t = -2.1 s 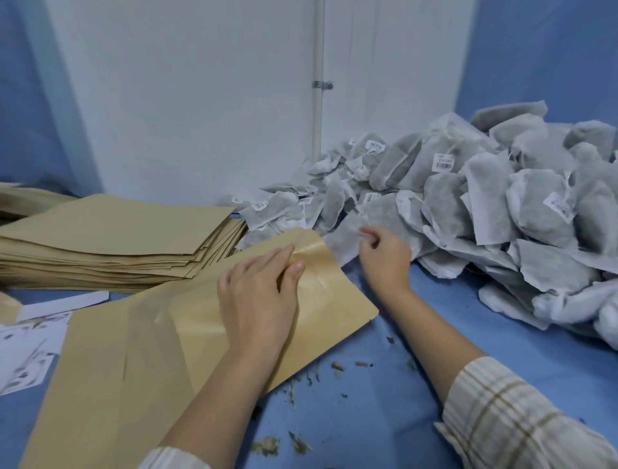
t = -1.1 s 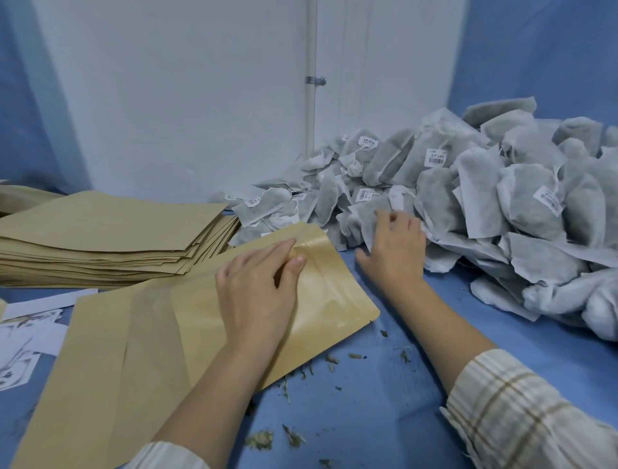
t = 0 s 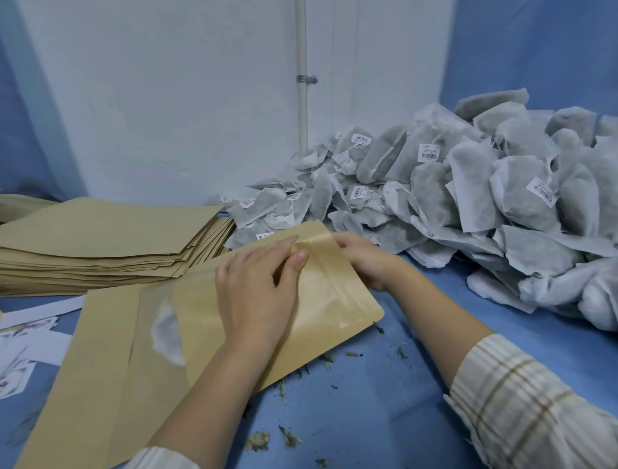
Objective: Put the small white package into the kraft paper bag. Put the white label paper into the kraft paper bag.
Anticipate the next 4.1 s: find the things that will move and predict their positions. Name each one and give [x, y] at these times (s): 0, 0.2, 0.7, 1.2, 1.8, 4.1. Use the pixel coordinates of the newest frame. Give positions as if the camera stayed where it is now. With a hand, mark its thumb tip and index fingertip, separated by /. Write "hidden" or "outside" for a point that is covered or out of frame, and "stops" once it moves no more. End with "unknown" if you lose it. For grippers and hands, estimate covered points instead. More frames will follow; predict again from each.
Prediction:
kraft paper bag with window: [205, 338] [206, 336] [201, 338] [201, 336] [204, 337] [11, 388]
small white sachet: [396, 236] [396, 236] [385, 221] hidden hidden hidden
left hand: [302, 245]/[300, 240] [301, 248]/[299, 236] [299, 248]/[297, 235] [295, 244]/[295, 234] [301, 249]/[301, 239] [163, 271]/[172, 256]
right hand: [309, 251]/[294, 252] [341, 228]/[334, 213] [406, 213]/[416, 208] [315, 282]/[309, 283] [371, 240]/[397, 219] [202, 267]/[193, 275]

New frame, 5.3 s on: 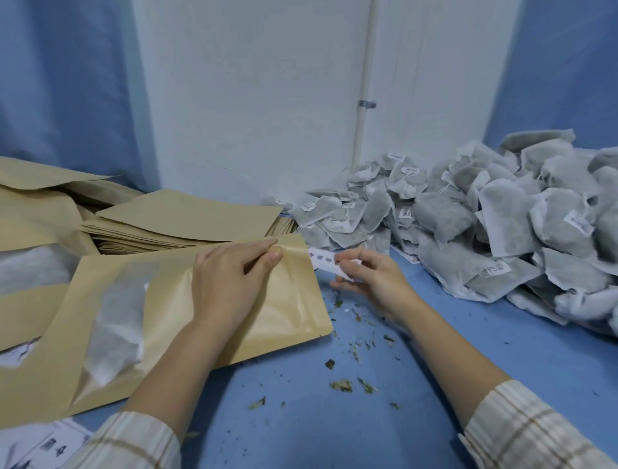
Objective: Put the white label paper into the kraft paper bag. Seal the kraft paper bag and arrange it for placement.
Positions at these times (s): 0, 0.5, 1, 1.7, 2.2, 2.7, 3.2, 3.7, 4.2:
kraft paper bag with window: [179, 321] [262, 308] [341, 271] [409, 233] [441, 244] [433, 277] [463, 254] [447, 253] [442, 245]
left hand: [276, 245]/[278, 237] [356, 286]/[351, 231] [392, 330]/[407, 199] [362, 30]/[381, 55] [349, 21]/[370, 19] [355, 72]/[352, 65] [437, 15]/[426, 79] [404, 12]/[367, 94] [369, 23]/[333, 106]
right hand: [338, 263]/[334, 262] [339, 286]/[328, 274] [407, 201]/[418, 198] outside/[567, 51] outside/[582, 13] [570, 78]/[592, 68] outside/[507, 33] outside/[488, 58] outside/[609, 83]

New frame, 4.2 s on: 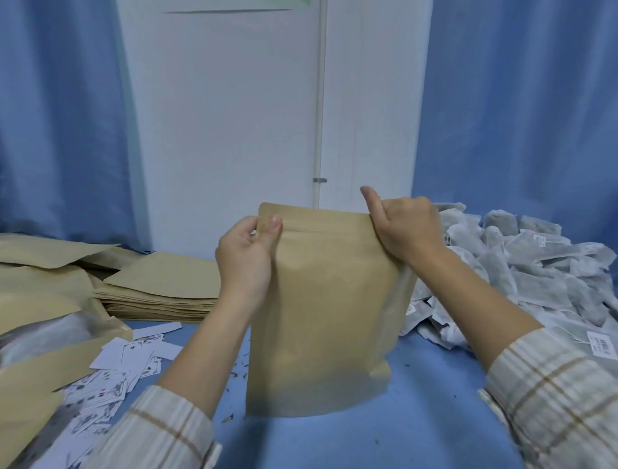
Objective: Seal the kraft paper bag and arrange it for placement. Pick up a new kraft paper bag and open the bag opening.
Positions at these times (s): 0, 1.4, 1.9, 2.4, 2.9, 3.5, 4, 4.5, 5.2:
kraft paper bag with window: [326, 309] [360, 404] [348, 315] [106, 216] outside stops
kraft paper bag with window: [166, 276] [166, 276] [166, 276] [166, 276] [166, 276] [166, 276] [172, 303] [240, 290] [233, 372]
left hand: [273, 212]/[261, 244] [442, 372]/[456, 371] [333, 365]/[341, 361] [136, 256]/[142, 236] [190, 294]/[197, 289] [212, 313]/[218, 310] [206, 315]/[199, 297] [187, 333]/[228, 280] [283, 336]/[276, 328]
right hand: [368, 186]/[394, 228] [446, 331]/[435, 346] [419, 325]/[405, 321] [181, 228]/[160, 225] [172, 277]/[168, 282] [209, 307]/[221, 301] [233, 319]/[241, 330] [313, 266]/[281, 275] [311, 344]/[309, 349]

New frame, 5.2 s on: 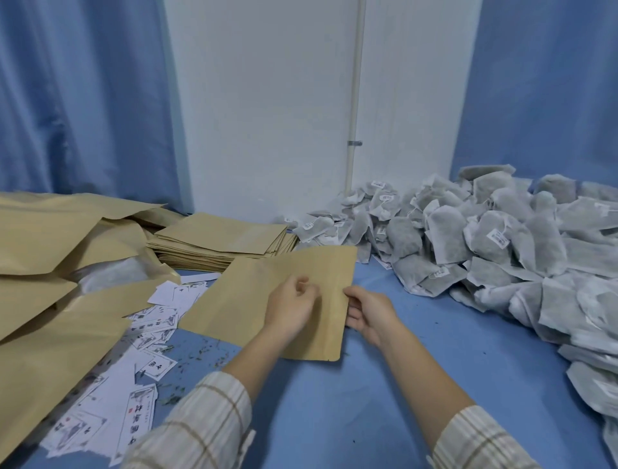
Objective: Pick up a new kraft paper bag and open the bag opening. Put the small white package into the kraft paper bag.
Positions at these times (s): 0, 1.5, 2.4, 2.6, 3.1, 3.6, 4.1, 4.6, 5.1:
kraft paper bag with window: [270, 302] [328, 302] [357, 299] [353, 294] [349, 283] [356, 265] [354, 267] [360, 264] [369, 255]
small white sachet: hidden [444, 277] [444, 277] [444, 277] [444, 277] [444, 277] [444, 277] [418, 272] hidden
left hand: [315, 283]/[308, 278] [360, 285]/[356, 304] [431, 279]/[412, 279] [398, 296]/[397, 279] [370, 277]/[362, 259] [366, 268]/[360, 252] [365, 263]/[358, 250] [363, 265]/[356, 251] [378, 267]/[373, 250]
right hand: [341, 293]/[339, 297] [374, 288]/[375, 292] unknown

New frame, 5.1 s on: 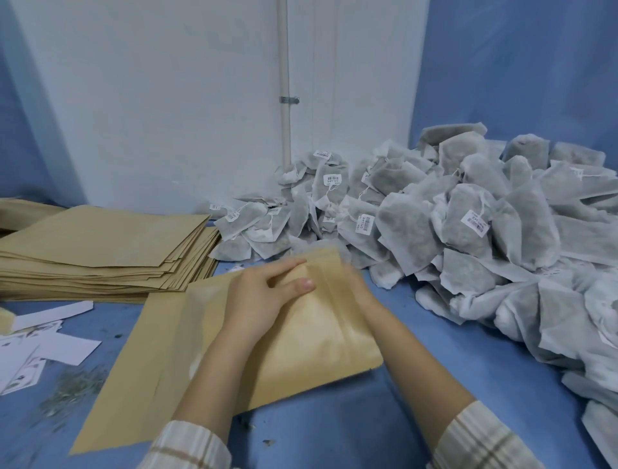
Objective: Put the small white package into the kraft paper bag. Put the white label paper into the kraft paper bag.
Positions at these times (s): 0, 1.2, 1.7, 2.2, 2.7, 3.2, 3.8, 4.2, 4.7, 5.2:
kraft paper bag with window: [232, 348] [200, 352] [197, 354] [197, 351] [210, 359] [205, 354] [200, 352] [198, 348] [226, 344] [199, 344]
small white sachet: [361, 227] [361, 227] [359, 228] [321, 254] hidden hidden hidden hidden hidden hidden
small white sachet: [408, 232] [408, 232] [408, 232] [408, 232] [408, 232] [399, 219] [334, 254] hidden hidden hidden
left hand: [315, 284]/[307, 257] [282, 263]/[265, 246] [276, 262]/[258, 246] [277, 258]/[259, 242] [303, 269]/[297, 256] [296, 267]/[289, 254] [282, 258]/[276, 244] [277, 253]/[273, 240] [315, 262]/[314, 241] [287, 254]/[285, 242]
right hand: [328, 271]/[317, 273] [289, 277]/[283, 278] [364, 254]/[380, 217] [320, 260]/[322, 255] [300, 298]/[289, 302] [383, 232]/[384, 200] [332, 239]/[354, 231] [295, 276]/[281, 266] unknown

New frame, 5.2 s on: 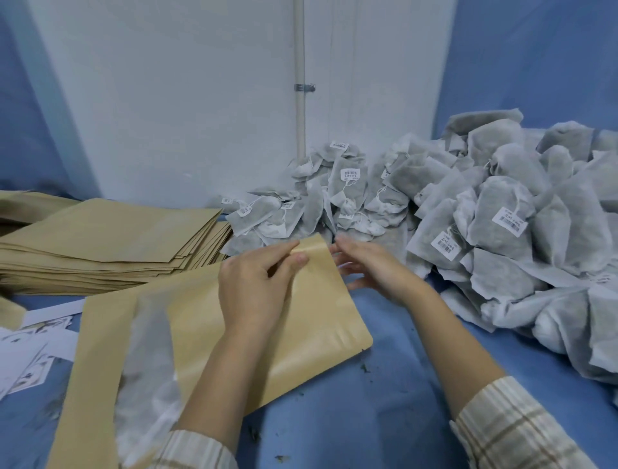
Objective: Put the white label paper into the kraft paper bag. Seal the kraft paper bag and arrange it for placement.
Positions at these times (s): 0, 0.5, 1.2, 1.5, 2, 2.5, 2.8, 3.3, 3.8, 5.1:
kraft paper bag with window: [208, 348] [168, 331] outside outside outside outside [58, 311] [86, 198] [51, 276] [160, 328]
left hand: [303, 253]/[300, 239] [256, 210]/[272, 184] outside [44, 291]/[48, 270] [76, 273]/[78, 254] [58, 242]/[53, 214] outside/[4, 108] [107, 211]/[26, 61] [8, 165]/outside [2, 113]/[14, 125]
right hand: [330, 245]/[321, 257] [282, 204]/[283, 195] [66, 275]/[38, 285] [190, 272]/[191, 275] [247, 244]/[235, 264] [91, 258]/[62, 276] [88, 169]/[68, 178] [77, 132]/[104, 142] [101, 141]/[91, 155] [207, 105]/[235, 97]

